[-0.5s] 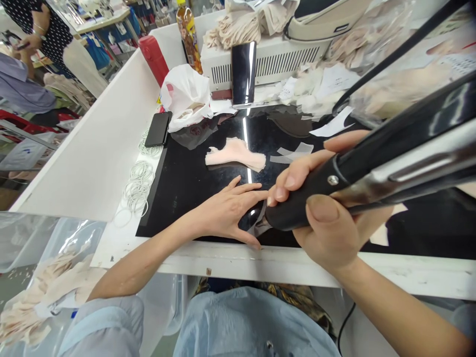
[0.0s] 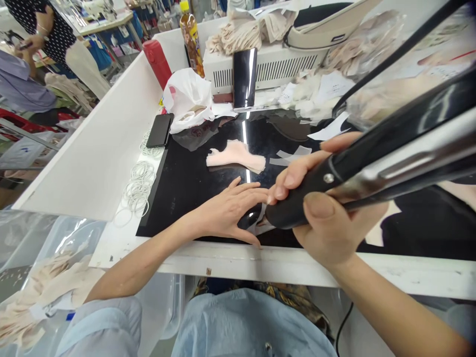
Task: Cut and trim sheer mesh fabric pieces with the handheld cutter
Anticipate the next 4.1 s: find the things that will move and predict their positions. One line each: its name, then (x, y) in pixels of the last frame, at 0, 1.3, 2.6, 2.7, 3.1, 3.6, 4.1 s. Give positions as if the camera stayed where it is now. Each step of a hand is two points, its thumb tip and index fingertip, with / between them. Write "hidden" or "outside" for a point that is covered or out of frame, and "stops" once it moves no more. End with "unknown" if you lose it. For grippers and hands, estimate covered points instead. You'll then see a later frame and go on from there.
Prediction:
black handheld electric cutter: (393, 156) outside (435, 129) (436, 128) outside (431, 90) (439, 95)
sheer mesh piece, three-pointed: (257, 220) (265, 203) (260, 208) (260, 208) (260, 202) stops
left hand: (260, 244)/(271, 206) (279, 230)/(280, 195) (274, 231)/(275, 200) (273, 231)/(275, 204) (269, 234)/(257, 221) stops
right hand: (301, 198)/(331, 149) (340, 162)/(399, 122) (295, 185)/(333, 147) (293, 186)/(331, 149) (336, 140)/(385, 105) (308, 142)/(350, 118) (309, 149)/(348, 119)

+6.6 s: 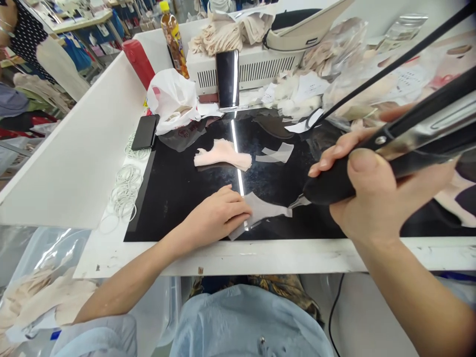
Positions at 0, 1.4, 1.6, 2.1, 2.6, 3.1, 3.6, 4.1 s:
black handheld electric cutter: (416, 139) (405, 142) (410, 125) (402, 142) (398, 143) (390, 158) (381, 173) (455, 117)
sheer mesh piece, three-pointed: (257, 209) (261, 208) (263, 205) (264, 205) (265, 205) (264, 205) (263, 205) (267, 204)
left hand: (248, 214)/(252, 217) (255, 221)/(266, 210) (257, 228)/(270, 216) (257, 231)/(269, 219) (256, 232)/(271, 219) (257, 231)/(270, 220) (258, 236)/(273, 219) (260, 238)/(269, 220)
right hand: (344, 149)/(386, 117) (307, 166)/(347, 134) (315, 154)/(357, 129) (309, 175)/(347, 135) (304, 174)/(340, 136) (298, 190)/(332, 147) (291, 208)/(327, 161) (355, 142)/(412, 115)

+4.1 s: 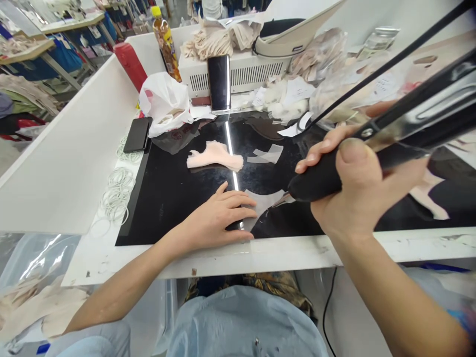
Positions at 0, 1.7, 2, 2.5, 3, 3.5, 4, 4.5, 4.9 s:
black handheld electric cutter: (409, 121) (405, 109) (432, 105) (419, 108) (450, 97) (447, 96) (439, 96) (445, 79) (430, 67)
left hand: (252, 237)/(261, 220) (254, 229)/(262, 214) (254, 228)/(262, 216) (254, 228)/(261, 216) (252, 228)/(261, 217) (253, 228)/(262, 217) (252, 228)/(261, 217) (240, 195)/(242, 187) (247, 196)/(247, 198)
right hand: (330, 143)/(377, 119) (306, 157)/(337, 123) (332, 146)/(368, 121) (328, 147)/(364, 120) (343, 139)/(390, 118) (346, 138)/(383, 117) (345, 136)/(385, 115) (342, 135)/(401, 95) (287, 202)/(285, 190)

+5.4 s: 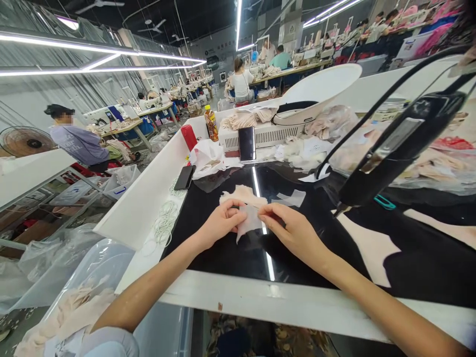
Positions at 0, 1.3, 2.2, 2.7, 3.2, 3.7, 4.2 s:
sheer mesh piece, three-pointed: (250, 218) hidden (371, 246) (370, 246) (370, 245) (373, 247) (378, 212)
left hand: (250, 213)/(245, 209) (247, 195)/(244, 194) (360, 277)/(356, 267) (361, 276)/(358, 266) (361, 279)/(363, 262) stops
right hand: (262, 216)/(261, 219) (295, 266)/(288, 264) (389, 269)/(377, 263) (385, 268)/(375, 267) (389, 265)/(378, 266) (393, 263)/(384, 268) (400, 193)/(398, 203)

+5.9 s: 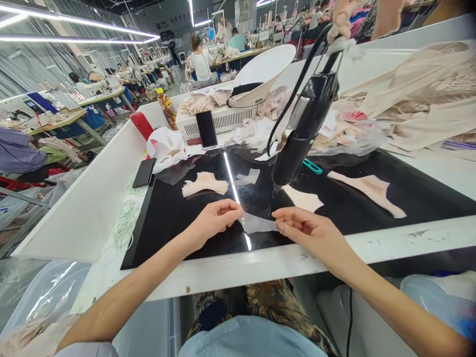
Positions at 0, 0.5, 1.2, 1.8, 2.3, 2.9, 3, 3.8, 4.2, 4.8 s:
sheer mesh piece, three-pointed: (257, 224) (252, 226) (228, 229) (240, 218) (238, 219) (223, 230) stops
sheer mesh piece, angular: (248, 178) (248, 178) (248, 178) (248, 178) (238, 179) (221, 214) (218, 216) (209, 214) (218, 213) (226, 211)
left hand: (245, 212)/(240, 217) (238, 212)/(234, 215) (217, 214)/(220, 214) (225, 220)/(231, 217) (222, 223)/(229, 222) (214, 214)/(215, 201) (218, 220)/(218, 205) (205, 205)/(205, 209) (207, 203)/(208, 208) (211, 207)/(211, 211)
right hand: (276, 225)/(272, 217) (266, 228)/(263, 221) (238, 245)/(228, 243) (245, 194)/(242, 193) (242, 186)/(245, 187) (228, 204)/(226, 207) (222, 208)/(221, 213) (220, 218)/(221, 220) (238, 215)/(240, 218) (248, 209)/(250, 211)

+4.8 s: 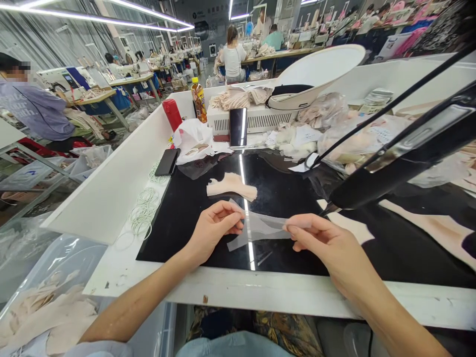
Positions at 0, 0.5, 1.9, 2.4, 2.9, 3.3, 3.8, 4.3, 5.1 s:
sheer mesh piece, three-pointed: (245, 238) (245, 238) (263, 228) (261, 242) stops
sheer mesh piece, angular: (260, 222) (263, 227) (317, 252) (300, 250) (280, 251) (272, 230) (261, 222) (259, 226) (259, 226)
left hand: (244, 214)/(240, 217) (246, 216)/(240, 219) (256, 240)/(258, 238) (299, 250)/(296, 252) (293, 242)/(280, 253) (273, 228)/(266, 233) (253, 226)/(247, 226) (252, 230)/(246, 234) (252, 228)/(246, 233)
right hand: (287, 225)/(285, 226) (291, 229)/(292, 231) (316, 242)/(308, 240) (309, 246)/(301, 244) (307, 248)/(298, 229) (283, 234)/(279, 237) (271, 225)/(264, 221) (268, 229)/(263, 226) (268, 228)/(265, 226)

